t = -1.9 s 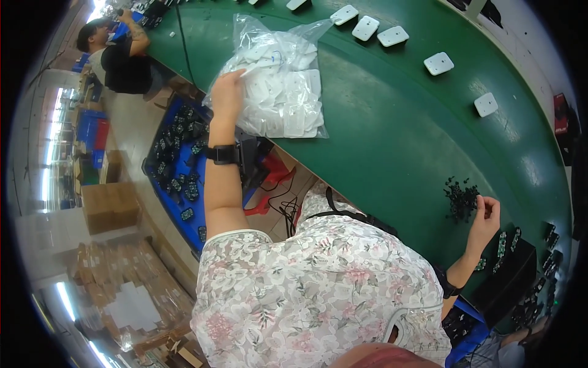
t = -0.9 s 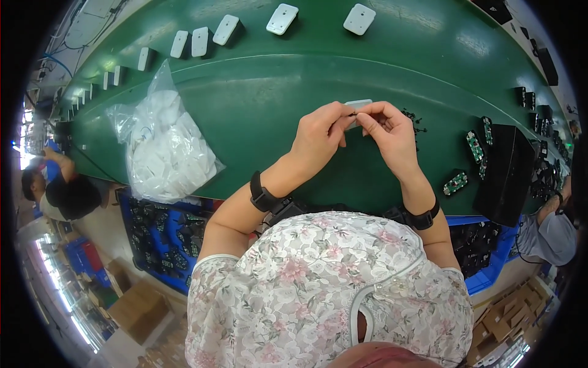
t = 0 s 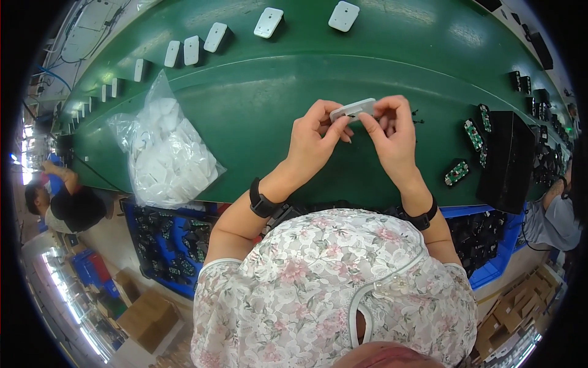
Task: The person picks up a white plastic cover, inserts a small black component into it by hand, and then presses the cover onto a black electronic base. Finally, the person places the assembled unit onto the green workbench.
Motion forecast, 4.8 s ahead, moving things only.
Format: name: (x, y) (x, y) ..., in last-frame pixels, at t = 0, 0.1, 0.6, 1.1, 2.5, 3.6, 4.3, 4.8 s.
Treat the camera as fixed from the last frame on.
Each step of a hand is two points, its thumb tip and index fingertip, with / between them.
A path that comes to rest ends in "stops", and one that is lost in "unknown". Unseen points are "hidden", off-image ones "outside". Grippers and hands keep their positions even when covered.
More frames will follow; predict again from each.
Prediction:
white plastic cover: (353, 109) (354, 112) (369, 132) (305, 94) hidden (348, 98) (363, 89) (381, 21)
black electronic base: (473, 134) (473, 134) (473, 134) (468, 130) (342, 99) (352, 87) (364, 75) (385, 32)
small black component: (352, 116) (354, 118) (319, 101) (291, 88) hidden hidden hidden hidden
left hand: (345, 118)/(344, 112) (344, 120)/(345, 113) (345, 134)/(348, 127) (283, 73)/(288, 74) (317, 103)/(336, 86) (328, 98)/(329, 76) (348, 88)/(343, 78) (366, 19)/(362, 25)
right hand: (361, 119)/(371, 107) (366, 117)/(379, 98) (357, 134)/(366, 125) (456, 138)/(469, 120) (359, 108)/(347, 91) (352, 88)/(340, 74) (368, 74)/(358, 64) (443, 95)/(443, 85)

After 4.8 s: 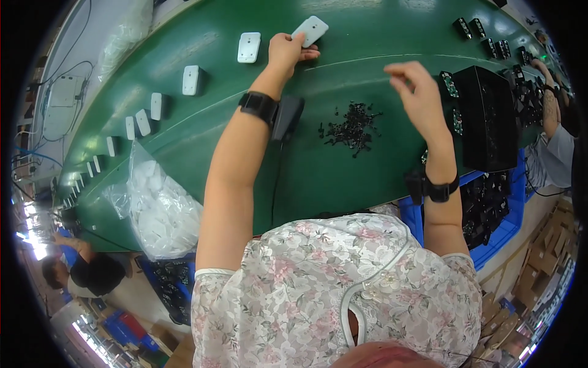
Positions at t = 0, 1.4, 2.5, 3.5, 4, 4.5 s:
white plastic cover: (311, 31) (281, 42) stops
white plastic cover: hidden hidden (305, 153) (302, 131) (306, 137) (277, 134)
black electronic base: (316, 40) hidden (294, 46) stops
small black component: hidden hidden hidden (300, 138) (284, 135) (270, 133)
left hand: (300, 32)/(300, 38) (165, 220)/(152, 217) (301, 145)/(302, 137) (298, 143)/(295, 136) (299, 143)/(297, 143) (259, 124)/(264, 123)
right hand: (392, 80)/(389, 69) (370, 98)/(366, 94) (308, 138)/(307, 127) (307, 138)/(312, 136) (310, 140)/(316, 131) (399, 83)/(413, 68)

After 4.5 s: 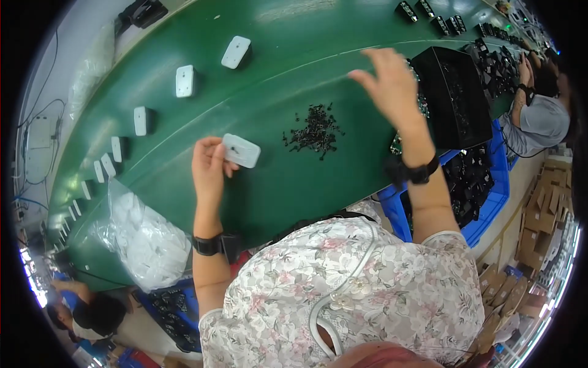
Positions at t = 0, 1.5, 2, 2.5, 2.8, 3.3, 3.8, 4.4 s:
white plastic cover: (241, 150) hidden hidden hidden hidden (265, 44) (261, 47) (250, 55)
black electronic base: (413, 74) (248, 135) (246, 139) (248, 136) (246, 136) hidden hidden hidden
left hand: (222, 143)/(226, 141) (230, 155)/(236, 130) (228, 159)/(236, 132) (226, 157)/(237, 131) (243, 153)/(237, 130) (265, 49)/(264, 52) (255, 55)/(233, 61) (146, 254)/(138, 248)
right hand: (357, 77)/(369, 59) (267, 135)/(246, 124) (265, 140)/(244, 127) (271, 136)/(246, 125) (267, 129)/(241, 121) (349, 65)/(345, 52) (327, 108)/(326, 102) (336, 77)/(334, 73)

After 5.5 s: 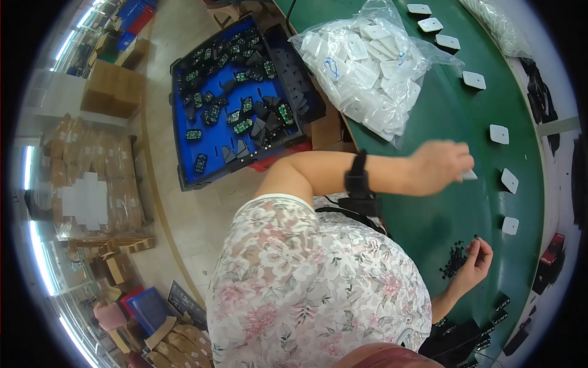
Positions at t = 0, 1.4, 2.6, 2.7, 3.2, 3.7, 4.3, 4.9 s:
white plastic cover: (469, 174) (459, 233) (464, 235) (464, 235) (466, 240) (465, 236) (463, 236) (453, 242)
small black component: (476, 237) hidden (457, 234) (456, 233) (459, 239) (456, 235) stops
left hand: (456, 175)/(460, 165) (456, 225)/(467, 215) (456, 234)/(460, 230) (456, 234)/(459, 231) (457, 235)/(461, 232) (455, 233)/(461, 230) (455, 233)/(457, 230) (452, 235)/(454, 232)
right hand: (477, 242)/(477, 239) (466, 240)/(465, 239) (459, 239)/(458, 245) (456, 238)/(456, 244) (460, 242)/(461, 247) (457, 243)/(456, 245) (457, 239)/(456, 243) (450, 243)/(457, 245)

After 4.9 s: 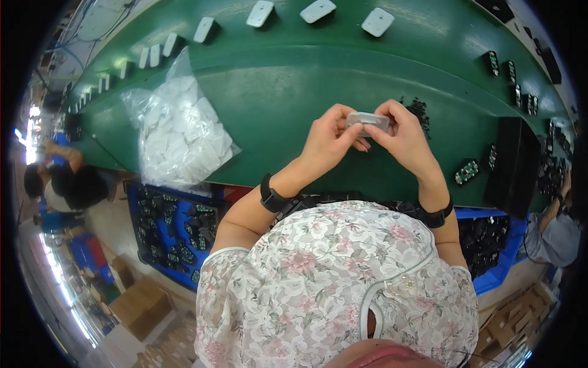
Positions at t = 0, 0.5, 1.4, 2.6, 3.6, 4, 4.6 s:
white plastic cover: (367, 122) (358, 121) (339, 105) (348, 93) (349, 96) stops
black electronic base: (492, 63) (492, 63) (492, 63) (363, 82) (401, 72) stops
small black component: (357, 120) (355, 124) (335, 101) hidden hidden hidden hidden
left hand: (357, 121)/(357, 116) (353, 117)/(352, 112) (326, 87)/(328, 87) (328, 98)/(332, 70) (336, 101)/(340, 71) stops
right hand: (368, 126)/(377, 116) (362, 124)/(366, 117) (422, 58)/(428, 53) (379, 95)/(372, 70) (363, 93)/(359, 89) stops

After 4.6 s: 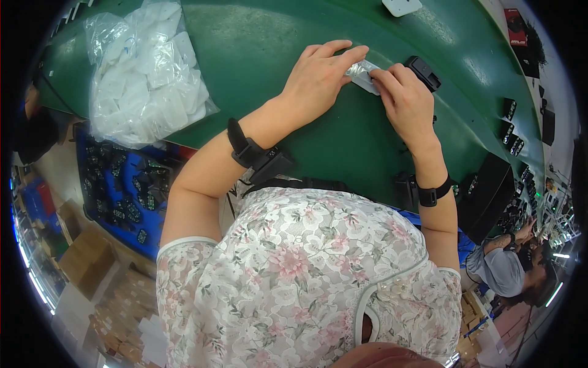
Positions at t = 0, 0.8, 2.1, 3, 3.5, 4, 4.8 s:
white plastic cover: (365, 75) (357, 74) (410, 73) (426, 23) (437, 25) stops
black electronic base: (423, 74) (373, 71) hidden (426, 34) hidden hidden hidden
left hand: (346, 74)/(364, 49) (337, 65)/(360, 39) (398, 68)/(391, 64) (424, 23)/(410, 19) (395, 30)/(385, 10) (118, 85)/(111, 75) (299, 64)/(301, 43)
right hand: (378, 82)/(378, 75) (380, 84)/(383, 59) (424, 73)/(420, 54) (395, 137)/(409, 123) (409, 127)/(413, 124) (422, 122)/(424, 119) (416, 111)/(412, 108)

